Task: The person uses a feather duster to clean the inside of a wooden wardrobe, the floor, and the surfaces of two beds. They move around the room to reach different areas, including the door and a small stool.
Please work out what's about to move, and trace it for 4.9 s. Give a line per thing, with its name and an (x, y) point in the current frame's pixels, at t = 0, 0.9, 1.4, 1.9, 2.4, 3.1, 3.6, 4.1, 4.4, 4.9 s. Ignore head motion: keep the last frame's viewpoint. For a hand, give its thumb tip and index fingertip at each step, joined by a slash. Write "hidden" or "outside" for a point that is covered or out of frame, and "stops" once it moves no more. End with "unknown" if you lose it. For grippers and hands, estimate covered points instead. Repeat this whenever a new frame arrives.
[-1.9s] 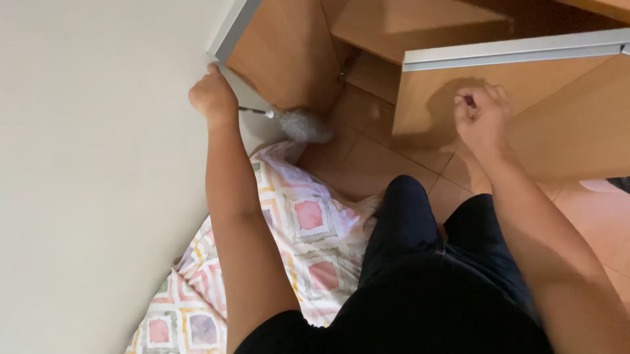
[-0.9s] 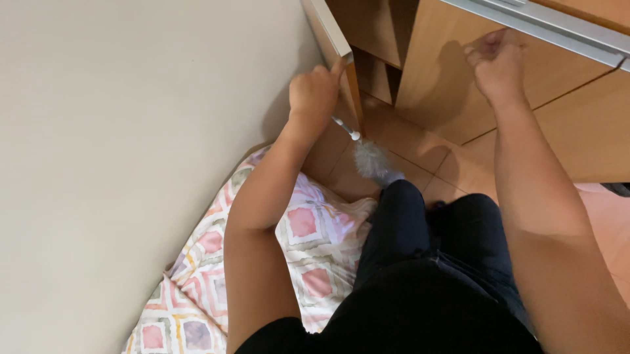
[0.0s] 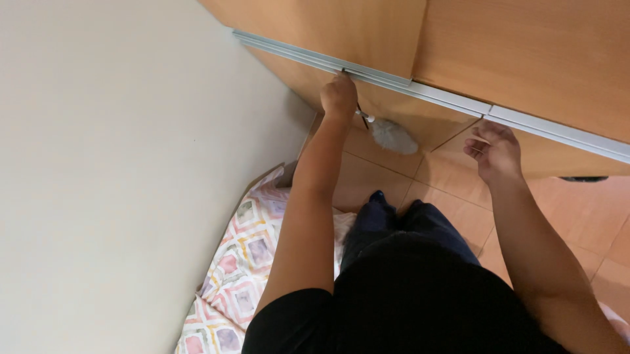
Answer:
grey feather duster: (379, 128) (411, 164) (445, 189) (488, 228) (514, 169) (478, 167) (525, 177) (563, 138) (595, 121) (625, 132)
small wooden wardrobe door with metal trim: (300, 79) (311, 53) stops
small wooden wardrobe door with metal trim: (551, 157) (522, 171) (573, 263) (622, 270) stops
left hand: (345, 85)/(337, 74) (373, 128)/(365, 119) (389, 160)/(380, 153) (427, 247)/(433, 235) (530, 151)/(528, 138) (480, 171)/(514, 160) (468, 178)/(491, 166) (480, 164)/(501, 153) (479, 163)/(499, 152) (481, 168)/(495, 160)
right hand: (483, 127)/(485, 123) (521, 164)/(516, 171) (604, 346)/outside (436, 235)/(429, 228) (441, 246)/(434, 247) (439, 244)/(441, 245) (468, 235)/(470, 231) (508, 186)/(510, 183) (558, 175)/(566, 172) (536, 243)/(552, 230)

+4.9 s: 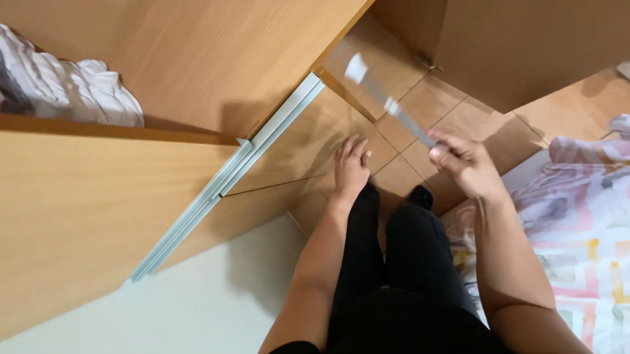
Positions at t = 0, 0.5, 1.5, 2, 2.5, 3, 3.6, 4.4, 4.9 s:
grey feather duster: (356, 69) (383, 117) (437, 49) (425, 63) (380, 86) (430, 82) (406, 121) (475, 94) (561, 149)
left hand: (368, 151)/(366, 139) (365, 157)/(362, 145) (368, 162)/(365, 150) (378, 153)/(376, 139) (379, 152)/(376, 139) (383, 143)/(384, 132) (365, 148)/(373, 131) (373, 164)/(385, 147) (394, 168)/(408, 150)
right hand: (434, 152)/(429, 133) (440, 148)/(441, 145) (499, 115)/(501, 117) (473, 123)/(471, 121) (424, 136)/(423, 128) (467, 150)/(470, 153) (436, 173)/(439, 178) (584, 303)/(590, 270) outside

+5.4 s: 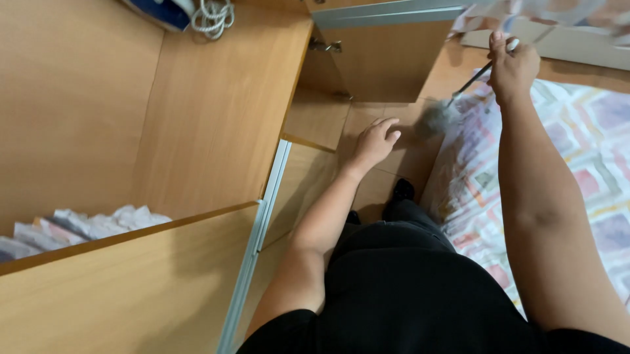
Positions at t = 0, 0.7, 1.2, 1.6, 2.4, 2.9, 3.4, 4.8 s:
grey feather duster: (444, 110) (432, 117) (400, 153) (374, 177) (360, 160) (457, 108) (479, 93) (326, 269)
small wooden wardrobe door with metal trim: (389, 57) (392, 66) (347, 99) (335, 109) (321, 88) (322, 105) stops
tall wooden wardrobe door: (379, 4) (379, 4) (379, 4) (379, 4) (379, 4) (379, 4) outside (325, 126)
left hand: (397, 132)/(396, 119) (369, 141)/(364, 132) (354, 151)/(346, 130) (319, 161)/(300, 139) (309, 146)/(289, 125) (434, 107)/(425, 69) (438, 117)/(427, 84) (324, 238)/(321, 215)
right hand: (493, 36)/(493, 54) (447, 64)/(443, 51) (353, 145)/(363, 139) (330, 160)/(331, 149) (341, 136)/(343, 128) (560, 18)/outside outside (321, 234)/(318, 215)

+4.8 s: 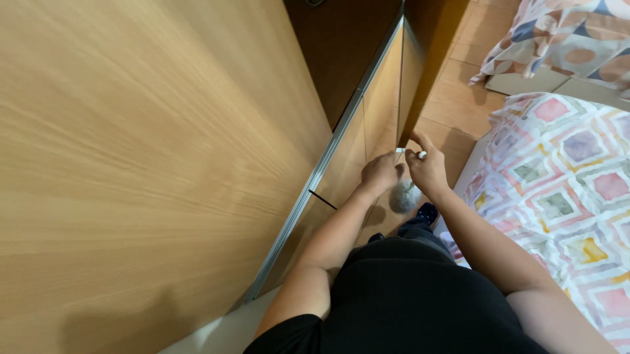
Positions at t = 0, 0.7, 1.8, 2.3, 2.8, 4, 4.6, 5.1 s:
grey feather duster: (407, 191) (388, 191) (395, 177) (403, 136) outside outside outside (445, 91)
tall wooden wardrobe door: (431, 54) (368, 55) (348, 62) (341, 92) stops
left hand: (402, 167)/(400, 147) (369, 162)/(361, 141) (362, 151)/(338, 131) (384, 136)/(362, 117) (435, 72)/(433, 75) outside outside (476, 35)/(473, 35)
right hand: (410, 151)/(411, 131) (366, 156)/(359, 121) (361, 146)/(348, 120) (407, 105)/(413, 119) (445, 95)/(445, 86) (505, 16)/(507, 17) outside (479, 35)/(478, 31)

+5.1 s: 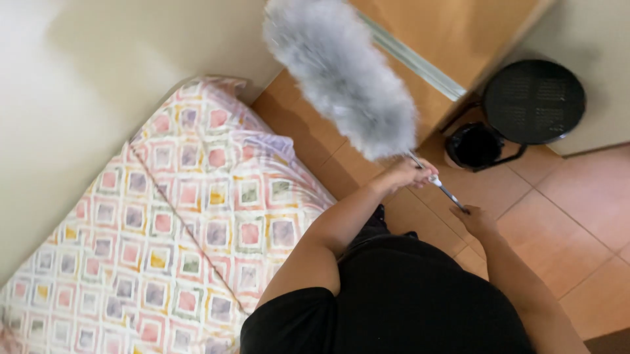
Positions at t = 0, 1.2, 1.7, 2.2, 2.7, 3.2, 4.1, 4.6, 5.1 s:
grey feather duster: (392, 138) outside (368, 42) (306, 9) (295, 9) (371, 30) (411, 97) (349, 61) (399, 69)
left hand: (432, 174)/(437, 176) (338, 116)/(337, 112) (386, 153)/(386, 149) (325, 131)/(328, 129) (303, 131)/(307, 130) (371, 120)/(371, 116) (445, 145)/(443, 138) (400, 100)/(394, 93) (450, 131)/(442, 122)
right hand: (450, 208)/(460, 217) (369, 53)/(367, 41) (425, 131)/(427, 131) (333, 57)/(329, 60) (306, 22)/(302, 27) (399, 65)/(395, 70) (487, 183)/(480, 186) (425, 135)/(424, 137) (453, 170)/(448, 172)

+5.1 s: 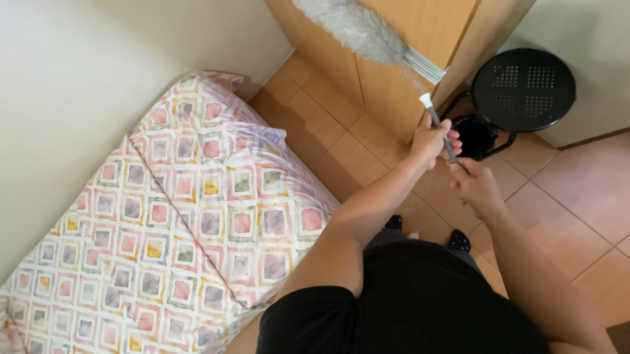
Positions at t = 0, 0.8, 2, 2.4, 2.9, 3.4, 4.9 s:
grey feather duster: (394, 55) (424, 76) (443, 130) (505, 135) (489, 147) (591, 138) (591, 133)
left hand: (451, 122)/(442, 113) (452, 107)/(441, 91) (484, 151)/(488, 148) (550, 169)/(545, 159) (510, 175)/(508, 176) (503, 191)/(502, 189) (482, 193)/(483, 193)
right hand: (454, 164)/(449, 167) (470, 173)/(467, 174) (543, 194)/(539, 186) (597, 220)/(594, 215) (577, 221)/(574, 213) (618, 227)/(617, 228) (582, 225)/(583, 216)

